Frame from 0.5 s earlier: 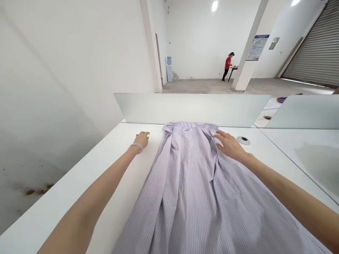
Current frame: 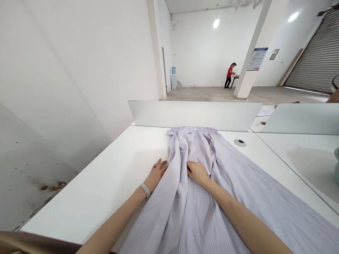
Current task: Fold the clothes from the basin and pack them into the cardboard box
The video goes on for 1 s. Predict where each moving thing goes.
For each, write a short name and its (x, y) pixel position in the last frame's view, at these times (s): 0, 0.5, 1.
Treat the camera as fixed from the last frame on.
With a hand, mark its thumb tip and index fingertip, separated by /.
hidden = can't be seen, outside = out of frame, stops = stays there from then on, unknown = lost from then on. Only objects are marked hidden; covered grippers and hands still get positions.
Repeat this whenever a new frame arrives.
lavender striped button-up shirt: (193, 198) (194, 196) (183, 198)
left hand: (167, 172)/(171, 167) (178, 171)/(181, 163) (130, 150)/(130, 153)
right hand: (187, 168)/(187, 171) (189, 168)/(189, 170) (192, 162)/(193, 166)

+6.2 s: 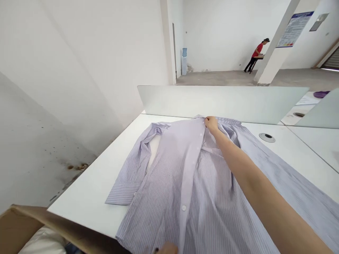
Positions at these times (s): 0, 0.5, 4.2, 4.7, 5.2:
lavender striped button-up shirt: (192, 185) (200, 188) (208, 184) (211, 177) (208, 174)
right hand: (208, 121)/(204, 123) (211, 128)/(209, 124) unknown

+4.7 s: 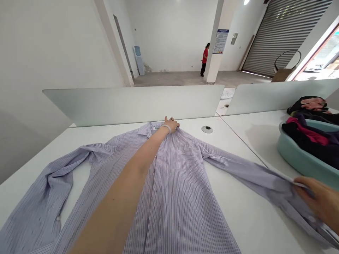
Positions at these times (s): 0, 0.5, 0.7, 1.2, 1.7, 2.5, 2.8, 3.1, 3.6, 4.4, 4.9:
lavender striped button-up shirt: (158, 188) (158, 184) (158, 182) (164, 177) (163, 183) (170, 185) (169, 186) (168, 195) (163, 197) (160, 201) (163, 199)
left hand: (175, 129)/(179, 129) (173, 126)/(177, 122) (172, 126)/(176, 123) (173, 118)/(176, 119) (196, 137)/(200, 137) (203, 138)/(204, 139) (204, 139)/(207, 138) (166, 151)/(169, 143) (121, 220)/(120, 196) (145, 213)/(148, 190) (151, 140)/(155, 135)
right hand: (296, 187)/(297, 185) (292, 190)/(289, 187) (266, 165)/(264, 162) (252, 131)/(253, 134) (265, 230)/(263, 222) outside outside/(278, 238) (228, 248)/(219, 220) (204, 239)/(196, 207) outside outside

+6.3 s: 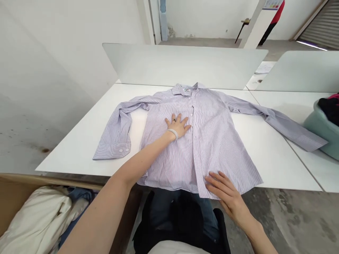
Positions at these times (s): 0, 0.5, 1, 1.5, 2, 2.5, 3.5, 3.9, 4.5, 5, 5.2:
lavender striped button-up shirt: (192, 133) (192, 136) (190, 134) (186, 130) (187, 136) (185, 129) (186, 129) (186, 130) (186, 135) (186, 129) (186, 129)
left hand: (191, 126)/(188, 118) (191, 126)/(188, 118) (213, 181)/(215, 160) (209, 169)/(214, 161) unknown
right hand: (217, 195)/(204, 187) (216, 206)/(207, 194) (207, 111)/(203, 111) (193, 91)/(192, 93) (184, 90)/(184, 91) (189, 89)/(188, 89) (194, 91)/(191, 92) stops

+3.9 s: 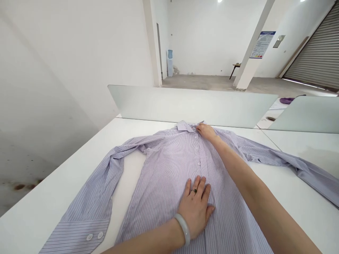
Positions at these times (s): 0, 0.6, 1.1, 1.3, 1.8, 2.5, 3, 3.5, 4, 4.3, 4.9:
lavender striped button-up shirt: (194, 188) (194, 188) (194, 187) (194, 187) (194, 189) (194, 189) (195, 188) (203, 205) (207, 210) (204, 210) (204, 204)
right hand: (197, 129)/(196, 131) (197, 129)/(195, 129) (197, 129)/(196, 130) (198, 129)/(196, 130) (198, 132)/(197, 131) (199, 127)/(197, 128) (198, 132)/(194, 126) outside outside outside outside

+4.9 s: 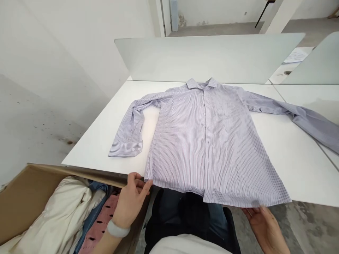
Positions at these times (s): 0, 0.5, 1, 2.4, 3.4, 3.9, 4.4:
lavender striped button-up shirt: (204, 135) (205, 137) (201, 132) (201, 132) (196, 128) (197, 127) hidden
left hand: (151, 178)/(143, 179) (145, 174)/(143, 166) (155, 172)/(150, 159) (204, 95)/(201, 91) (237, 96)/(234, 92) (238, 97)/(235, 91) unknown
right hand: (259, 203)/(254, 204) (275, 203)/(277, 209) (280, 200)/(283, 192) (215, 123)/(214, 113) (329, 111)/(327, 115) unknown

